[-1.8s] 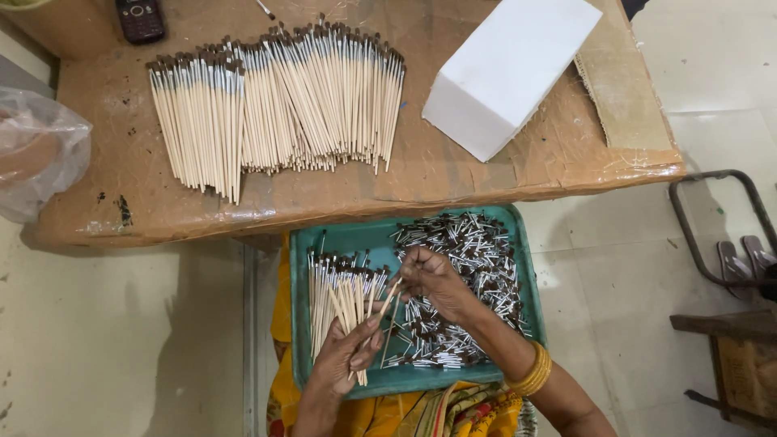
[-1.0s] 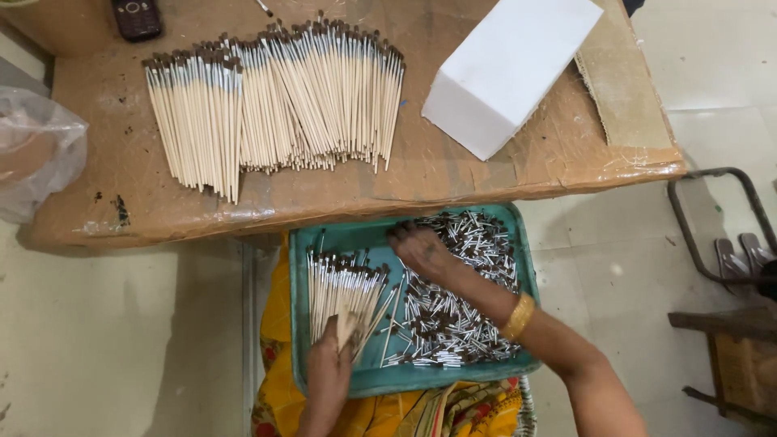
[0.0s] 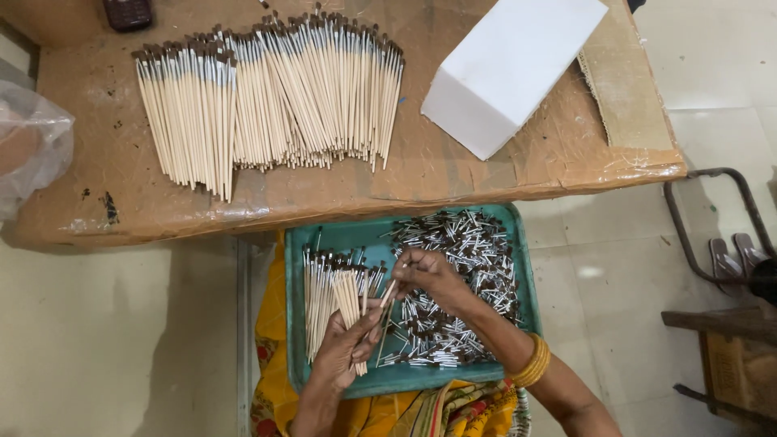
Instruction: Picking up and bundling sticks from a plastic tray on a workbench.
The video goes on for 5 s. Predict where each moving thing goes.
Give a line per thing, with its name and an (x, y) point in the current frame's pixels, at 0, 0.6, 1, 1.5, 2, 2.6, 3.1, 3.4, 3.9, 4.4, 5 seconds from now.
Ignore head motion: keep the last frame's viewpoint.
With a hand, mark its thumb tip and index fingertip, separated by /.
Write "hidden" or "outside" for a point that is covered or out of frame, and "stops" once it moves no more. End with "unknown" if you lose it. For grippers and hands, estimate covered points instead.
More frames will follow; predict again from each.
bundle of wooden sticks: (352, 316) (330, 322) (349, 325) (374, 324) (336, 320) (357, 328) (350, 322) (337, 318) (345, 329) (366, 323) (330, 322)
left hand: (373, 314)/(382, 305) (339, 328)/(346, 320) (367, 317)/(379, 303) (370, 331)/(371, 313) (349, 329)/(356, 321) (372, 325)/(378, 321) (349, 325)/(351, 308) (347, 328)/(353, 324) (360, 322)/(356, 307) (385, 313)/(393, 303) (338, 329)/(341, 319)
right hand: (398, 270)/(396, 275) (378, 243)/(387, 239) (396, 257)/(395, 261) (392, 278)/(394, 285) (394, 243)/(391, 233) (401, 275)/(403, 278) (404, 259)/(404, 258) (409, 249)/(413, 251) (415, 245)/(417, 239) (414, 267)/(414, 270) (379, 252)/(382, 252)

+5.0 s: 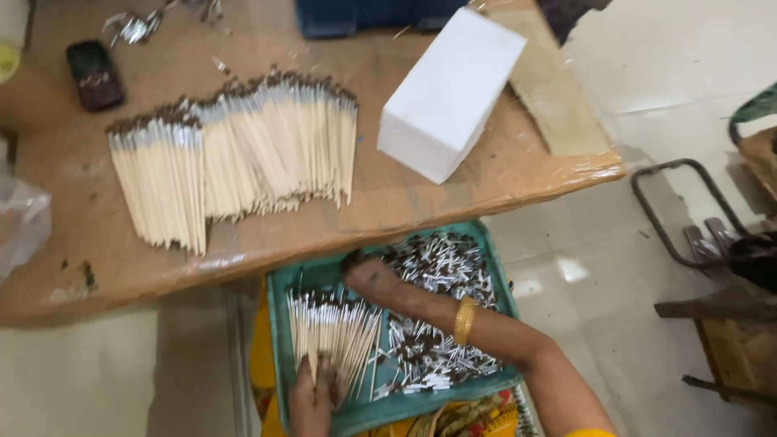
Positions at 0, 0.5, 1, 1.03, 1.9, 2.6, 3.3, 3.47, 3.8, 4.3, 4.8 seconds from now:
bundle of wooden sticks: (316, 358) (339, 350) (346, 353) (346, 350) (327, 354) (345, 348) (334, 367) (342, 360) (343, 358) (343, 359) (347, 351)
metal brush tip with brown bristles: hidden hidden hidden hidden hidden hidden hidden (371, 291) (377, 295) (380, 302) (384, 309)
left hand: (323, 364)/(326, 354) (351, 342)/(359, 325) (364, 344)/(370, 333) (365, 346)/(370, 333) (343, 349)/(335, 330) (354, 351)/(357, 340) (347, 353)/(344, 343) (351, 345)/(357, 336) (355, 345)/(362, 336) (359, 344)/(366, 333) (368, 346)/(372, 336)
right hand: (357, 281)/(360, 280) (374, 282)/(372, 278) (379, 299)/(382, 302) (379, 300)/(381, 304) (374, 271)/(372, 265) (368, 305)/(368, 309) (372, 273)/(371, 265) (375, 283)/(374, 286) (381, 286)/(381, 289) (386, 289)/(387, 293) (380, 305)/(381, 311)

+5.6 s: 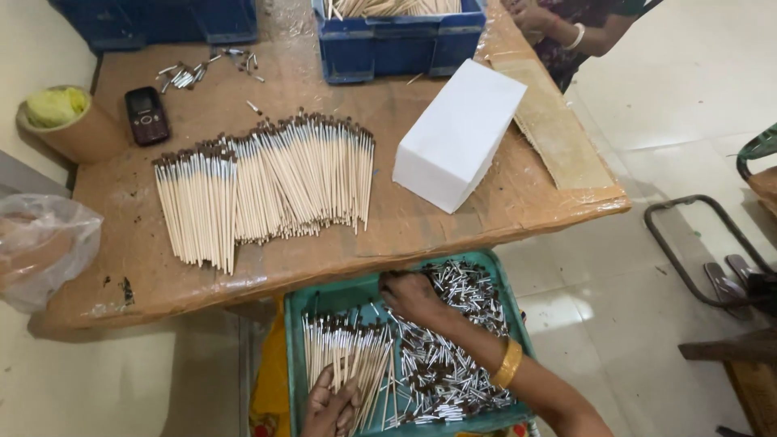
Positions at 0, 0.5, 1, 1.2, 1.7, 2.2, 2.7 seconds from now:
bundle of wooden sticks: (339, 379) (359, 368) (366, 379) (340, 378) (354, 383) (370, 381) (364, 382)
left hand: (353, 383)/(350, 365) (375, 375)/(384, 358) (360, 376)/(362, 363) (349, 377)/(354, 373) (364, 386)/(363, 365) (380, 369)/(388, 354) (382, 367)/(387, 360)
right hand: (383, 297)/(386, 290) (401, 317)/(402, 321) (395, 323)/(396, 325) (399, 306)/(407, 308) (400, 310)/(403, 301) (410, 310)/(402, 315) (403, 326)/(404, 330)

